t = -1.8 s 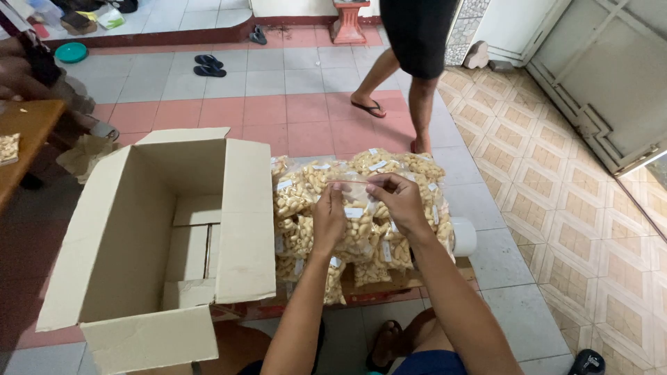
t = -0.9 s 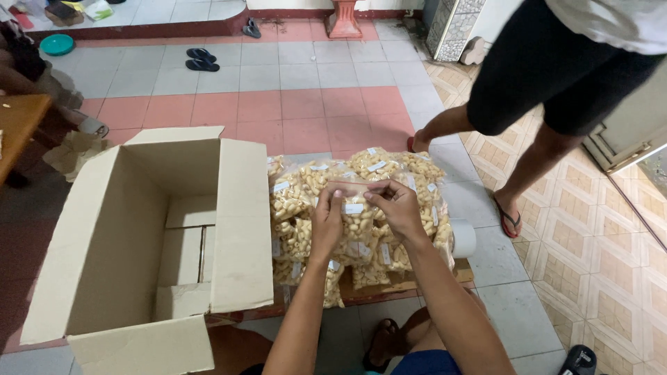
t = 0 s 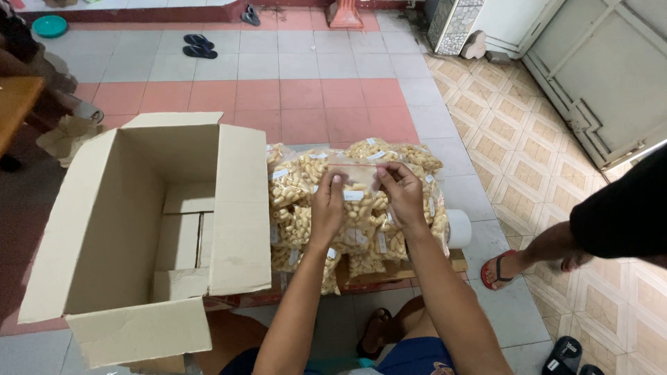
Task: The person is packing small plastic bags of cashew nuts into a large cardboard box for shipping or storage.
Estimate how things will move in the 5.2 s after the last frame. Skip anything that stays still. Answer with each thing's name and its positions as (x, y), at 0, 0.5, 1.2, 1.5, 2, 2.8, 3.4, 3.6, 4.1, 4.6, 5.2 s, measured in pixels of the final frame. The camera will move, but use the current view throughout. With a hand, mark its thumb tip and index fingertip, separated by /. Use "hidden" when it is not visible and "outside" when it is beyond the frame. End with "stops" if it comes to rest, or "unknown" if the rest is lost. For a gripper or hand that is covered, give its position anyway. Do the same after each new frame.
small labeled bag of cashews: (356, 199) (357, 195) (352, 201) (348, 201) (352, 200) (351, 196) (347, 174) (334, 170) (303, 179) (279, 178) (302, 175)
left hand: (337, 178)/(350, 175) (342, 176)/(350, 171) (333, 178)/(338, 173) (332, 181)/(332, 169) (332, 183)/(324, 167) (328, 177)/(333, 171) (343, 188)/(320, 161) (332, 183)/(305, 161) (305, 194)/(290, 182) (281, 188)/(257, 171) (302, 210)/(282, 183)
right hand: (378, 170)/(379, 166) (365, 179)/(371, 169) (373, 174)/(371, 177) (362, 184)/(373, 161) (364, 186)/(372, 167) (349, 216)/(373, 185) (350, 200)/(360, 172) (338, 186)/(341, 170) (298, 192)/(327, 131) (292, 193)/(305, 154) (313, 179)/(315, 159)

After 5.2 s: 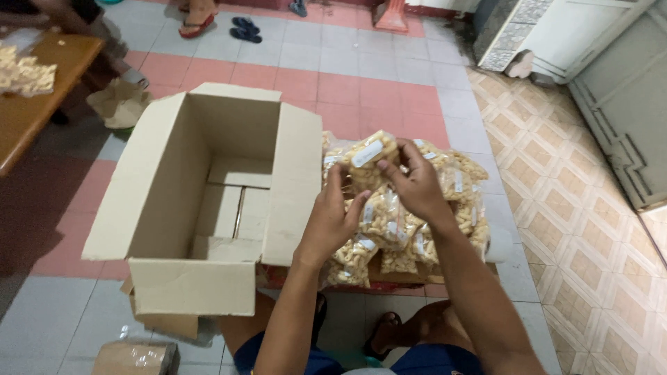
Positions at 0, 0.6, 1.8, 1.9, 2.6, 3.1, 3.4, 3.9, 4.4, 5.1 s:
small labeled bag of cashews: (371, 160) (284, 152) (215, 259) (215, 260) (213, 252) stops
small labeled bag of cashews: (384, 219) (384, 219) (384, 219) (384, 219) (384, 219) (384, 219) (384, 219) (384, 219) (408, 226) (419, 232)
left hand: (368, 194)/(351, 166) (200, 273)/(213, 237) (202, 280)/(208, 279) (203, 278)/(208, 281) (195, 276)/(204, 268) (203, 274)/(216, 266) (242, 263)/(260, 243) (383, 244)/(393, 233) (397, 210)/(398, 191) (409, 209)/(411, 201)
right hand: (379, 167)/(383, 148) (300, 152)/(296, 128) (210, 253)/(213, 246) (213, 252)/(216, 248) (207, 232)/(211, 235) (270, 248)/(261, 226) (385, 236)/(372, 208) (480, 253)/(480, 229) (466, 286)/(463, 267) (425, 252)/(439, 221)

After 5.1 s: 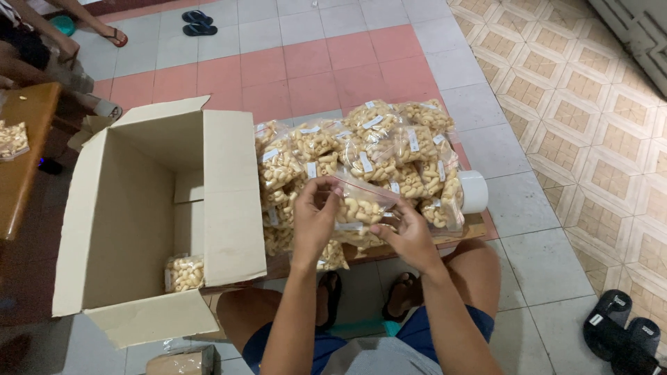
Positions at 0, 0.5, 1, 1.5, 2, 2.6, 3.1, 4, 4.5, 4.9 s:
small labeled bag of cashews: (360, 210) (350, 216) (349, 218) (351, 222) (360, 226) (366, 220) (354, 222) (349, 222) (349, 218) (353, 212)
left hand: (339, 192)/(339, 183) (337, 198)/(343, 207) (329, 201)/(343, 202) (332, 199)/(346, 206) (349, 210)/(352, 208) (360, 220)/(359, 213) (350, 211)/(353, 211) (323, 200)/(335, 209) (332, 209)/(316, 189) (343, 215)/(314, 185)
right hand: (370, 229)/(382, 192) (353, 208)/(358, 195) (360, 204)/(362, 201) (360, 212)/(367, 191) (365, 211)/(368, 202) (399, 185)/(387, 191) (337, 244)/(341, 208) (333, 238)/(349, 201) (347, 227)/(378, 185) (364, 213)/(368, 200)

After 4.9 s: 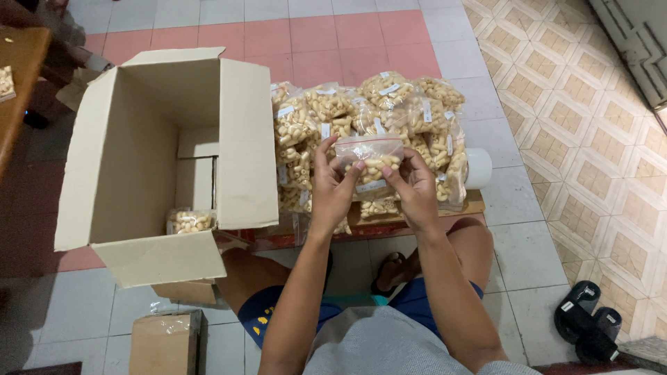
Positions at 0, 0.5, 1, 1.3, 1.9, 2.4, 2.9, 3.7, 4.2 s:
small labeled bag of cashews: (370, 167) (366, 177) (372, 168) (371, 170) (377, 171) (362, 177) (370, 174) (373, 156) (363, 146)
left hand: (362, 166)/(335, 136) (360, 176)/(325, 142) (362, 168)/(366, 163) (367, 174)/(362, 157) (369, 166)/(369, 167) (340, 157)/(349, 168) (354, 160)/(354, 148) (373, 177)/(350, 147) (296, 174)/(276, 141)
right hand: (383, 166)/(388, 154) (382, 167)/(383, 169) (377, 166)/(390, 157) (379, 160)/(388, 159) (398, 173)/(420, 155) (350, 187)/(358, 158) (360, 187)/(392, 149) (376, 178)/(389, 146) (372, 162)/(383, 135)

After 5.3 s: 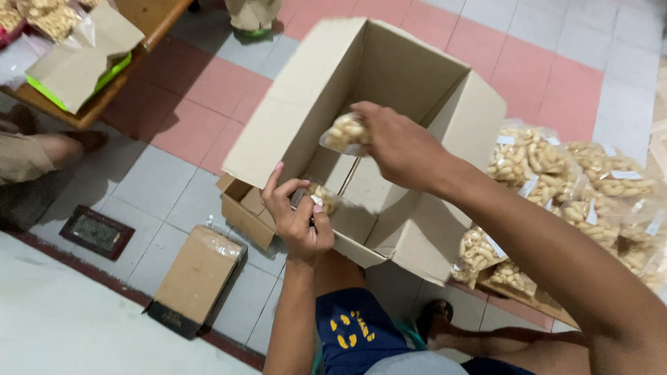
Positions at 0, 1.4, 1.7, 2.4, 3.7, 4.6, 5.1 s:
small labeled bag of cashews: (347, 134) (335, 173) (342, 173) stops
small labeled bag of cashews: hidden hidden hidden hidden outside outside (629, 319)
left hand: (319, 204)/(317, 216) (322, 210)/(322, 222) (319, 207)/(327, 223) (475, 255)/(473, 261) (570, 332)/(577, 327) (585, 326)/(585, 323) (614, 334)/(635, 301)
right hand: (361, 145)/(354, 106) (341, 159)/(345, 159) (335, 150)/(337, 150) (650, 242)/(631, 217) (651, 341)/(654, 334) outside (636, 313)/(654, 321)

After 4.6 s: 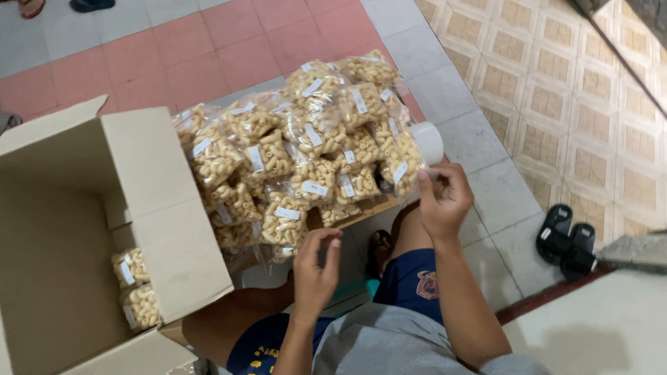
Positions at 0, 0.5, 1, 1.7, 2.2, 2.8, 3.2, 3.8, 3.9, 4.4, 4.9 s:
small labeled bag of cashews: (402, 161) (333, 222) (300, 234) (305, 251) (306, 249) (308, 249) (306, 256) (313, 254) (314, 255) (308, 259) (310, 254)
left hand: (334, 241)/(341, 233) (334, 241)/(315, 213) (277, 225)/(286, 217) (284, 232)/(302, 229) (286, 228)/(301, 227) (295, 249)/(299, 234) (293, 254)/(296, 239) (300, 255)/(303, 237) (300, 256)/(304, 237) (288, 261)/(288, 243) (294, 258)/(295, 234)
right hand: (423, 171)/(429, 173) (346, 205)/(359, 201) (308, 238)/(307, 209) (295, 232)/(299, 215) (295, 231)/(298, 215) (315, 211)/(316, 204) (308, 229)/(305, 222) (315, 220)/(314, 216) (315, 220)/(315, 216) (345, 177)/(342, 172) (314, 230)/(309, 222)

